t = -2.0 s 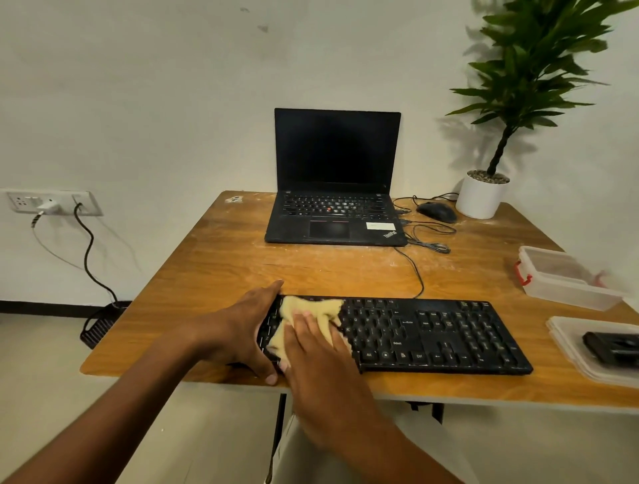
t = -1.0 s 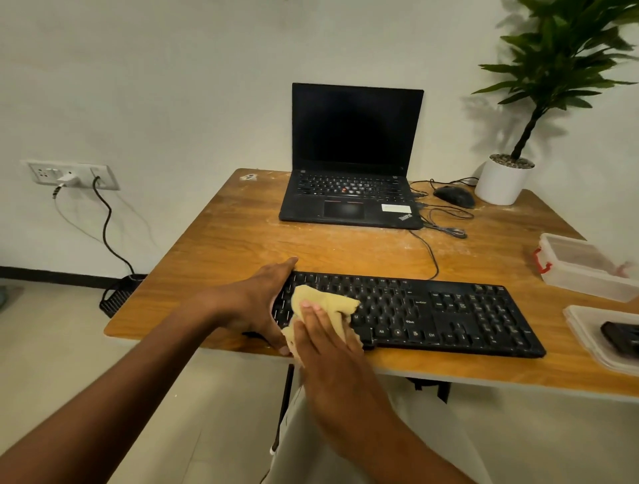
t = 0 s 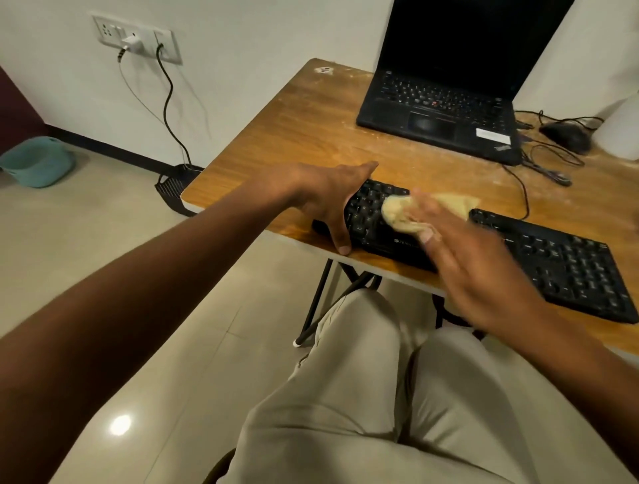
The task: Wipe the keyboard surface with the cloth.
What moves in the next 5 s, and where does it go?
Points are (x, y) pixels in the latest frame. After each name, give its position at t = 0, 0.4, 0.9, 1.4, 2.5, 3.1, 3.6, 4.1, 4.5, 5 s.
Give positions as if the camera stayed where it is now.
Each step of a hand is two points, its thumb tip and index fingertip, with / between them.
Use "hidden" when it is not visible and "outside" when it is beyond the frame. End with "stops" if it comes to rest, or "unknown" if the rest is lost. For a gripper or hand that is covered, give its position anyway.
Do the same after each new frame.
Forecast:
yellow cleaning cloth: (424, 211) (384, 212) (462, 174) (441, 204) (432, 214) (497, 214) (474, 206) (483, 223) (478, 221) (485, 232)
left hand: (340, 251)/(373, 158) (340, 250)/(372, 159) (370, 257)/(400, 163) (388, 261)/(414, 172) (392, 262)/(418, 153) (423, 273)/(435, 184) (426, 270)/(440, 187) stops
right hand: (420, 229)/(405, 197) (364, 256)/(355, 214) (489, 174)/(481, 149) (414, 236)/(413, 200) (409, 246)/(402, 211) (499, 223)/(485, 205) (453, 224)/(444, 201) (472, 247)/(459, 220) (464, 251)/(450, 223) (471, 265)/(462, 231)

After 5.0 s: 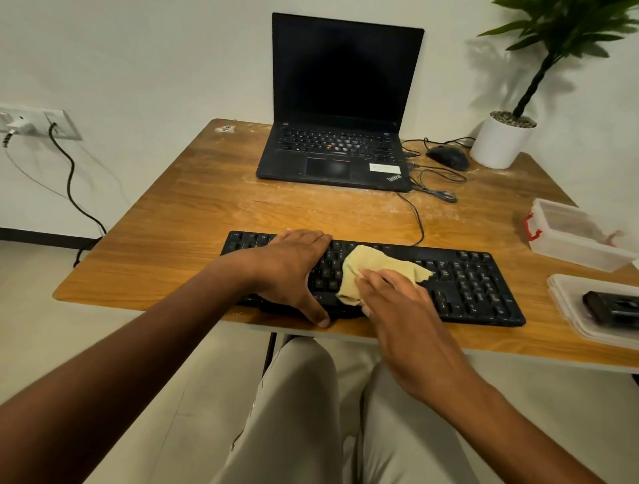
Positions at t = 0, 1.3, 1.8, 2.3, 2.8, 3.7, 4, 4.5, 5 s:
yellow cleaning cloth: (375, 268) (362, 255) (362, 251) (354, 246) (354, 251) (363, 273) (361, 266) (386, 273) (385, 233)
right hand: (369, 303)/(357, 271) (366, 290)/(345, 269) (374, 279)/(353, 268) (369, 267)/(347, 255) (364, 282)/(341, 265) (370, 310)/(344, 286) (393, 276)/(356, 257) (396, 303)/(364, 274) (415, 255)/(386, 231)

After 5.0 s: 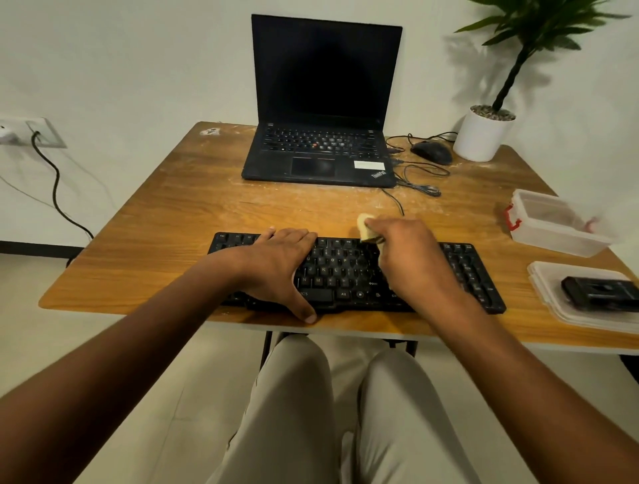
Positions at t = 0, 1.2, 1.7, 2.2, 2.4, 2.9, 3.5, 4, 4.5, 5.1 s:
yellow cleaning cloth: (367, 229) (415, 234) (433, 242) (446, 248) (410, 245) (419, 270) (429, 266) (429, 256) (428, 278) (425, 283)
left hand: (315, 315)/(319, 228) (359, 318)/(361, 235) stops
right hand: (397, 248)/(369, 226) (433, 233)/(409, 226) (453, 240)/(426, 236) (459, 242)/(435, 231) (429, 240)/(400, 226) (433, 302)/(398, 281) (446, 294)/(406, 275) (446, 290)/(413, 258) (435, 293)/(423, 287) (429, 296)/(417, 290)

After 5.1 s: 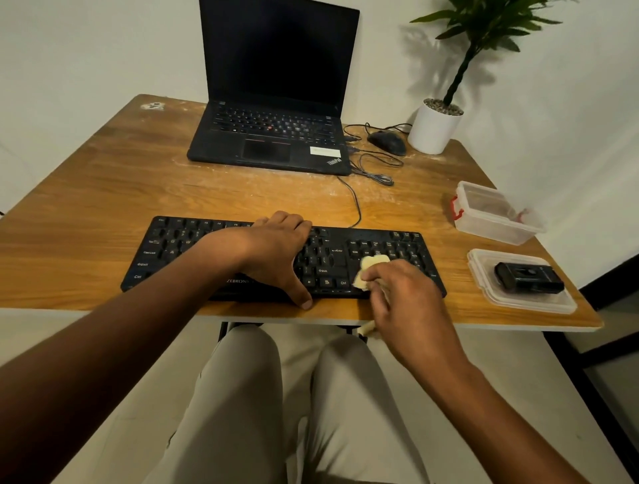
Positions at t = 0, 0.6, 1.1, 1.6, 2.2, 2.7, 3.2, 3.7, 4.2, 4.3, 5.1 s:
yellow cleaning cloth: (371, 269) (388, 254) (389, 257) (407, 228) (440, 247) (432, 243) (394, 236) (390, 230) (402, 272) (409, 252) (411, 242)
left hand: (308, 305)/(313, 220) (307, 304)/(311, 220) (308, 304)/(312, 218) (365, 301)/(361, 219) (367, 304)/(366, 223) stops
right hand: (375, 282)/(364, 276) (400, 259)/(378, 255) (400, 262)/(381, 257) (417, 220)/(402, 210) (445, 228)/(436, 223) (434, 230)/(427, 223) (403, 250)/(386, 237) (405, 235)/(386, 224) (416, 283)/(392, 271) (423, 257)/(402, 243) (410, 242)/(408, 241)

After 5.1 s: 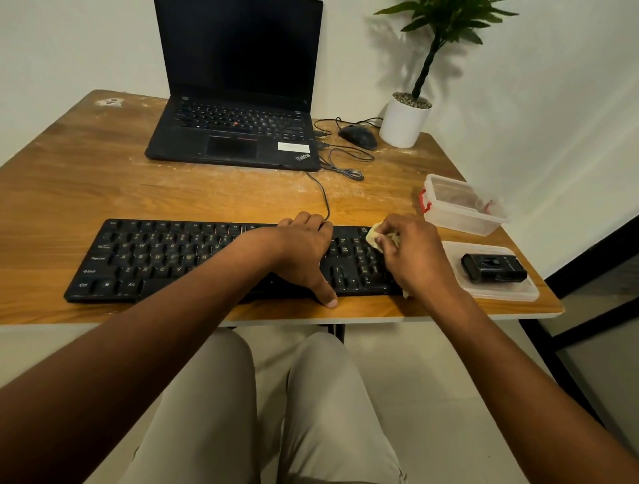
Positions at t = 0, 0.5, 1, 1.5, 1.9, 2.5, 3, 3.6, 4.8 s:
yellow cleaning cloth: (377, 237) (383, 239) (380, 239) (373, 246) (366, 263) (383, 256) (365, 251) (377, 234) (360, 238)
right hand: (377, 237)/(375, 236) (385, 239)/(384, 239) (385, 241)/(384, 241) (380, 250)/(377, 249) (370, 269)/(368, 267) (386, 259)/(385, 261) (369, 249)/(368, 249) (381, 231)/(380, 232) (364, 238)/(362, 238)

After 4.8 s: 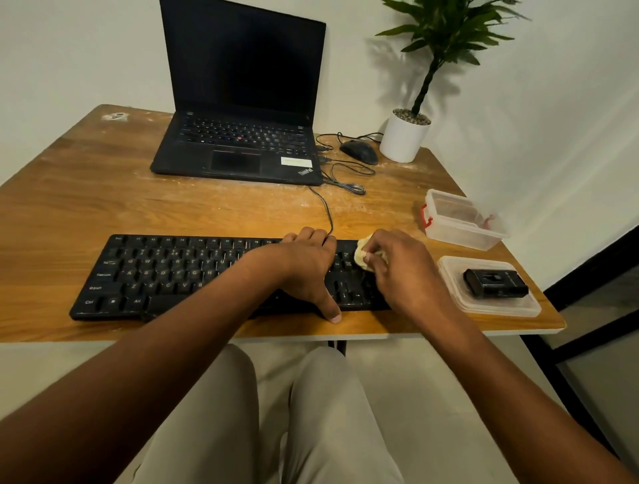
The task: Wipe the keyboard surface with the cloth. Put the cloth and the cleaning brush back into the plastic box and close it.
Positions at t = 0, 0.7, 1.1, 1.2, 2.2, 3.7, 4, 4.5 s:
yellow cleaning cloth: (363, 253) (378, 262) (372, 280) (387, 270) (375, 246) (368, 242) (374, 240) (383, 231)
left hand: (336, 317)/(335, 238) (335, 317)/(335, 238) (336, 316)/(336, 238) (335, 317)/(335, 239) (336, 316)/(336, 236) (361, 208)/(350, 210) (366, 197)/(362, 204) (356, 215)/(346, 183)
right hand: (368, 253)/(365, 254) (384, 266)/(380, 269) (377, 286)/(374, 287) (392, 276)/(388, 277) (377, 246)/(375, 246) (397, 207)/(390, 203) (408, 198)/(395, 199) (413, 222)/(408, 199)

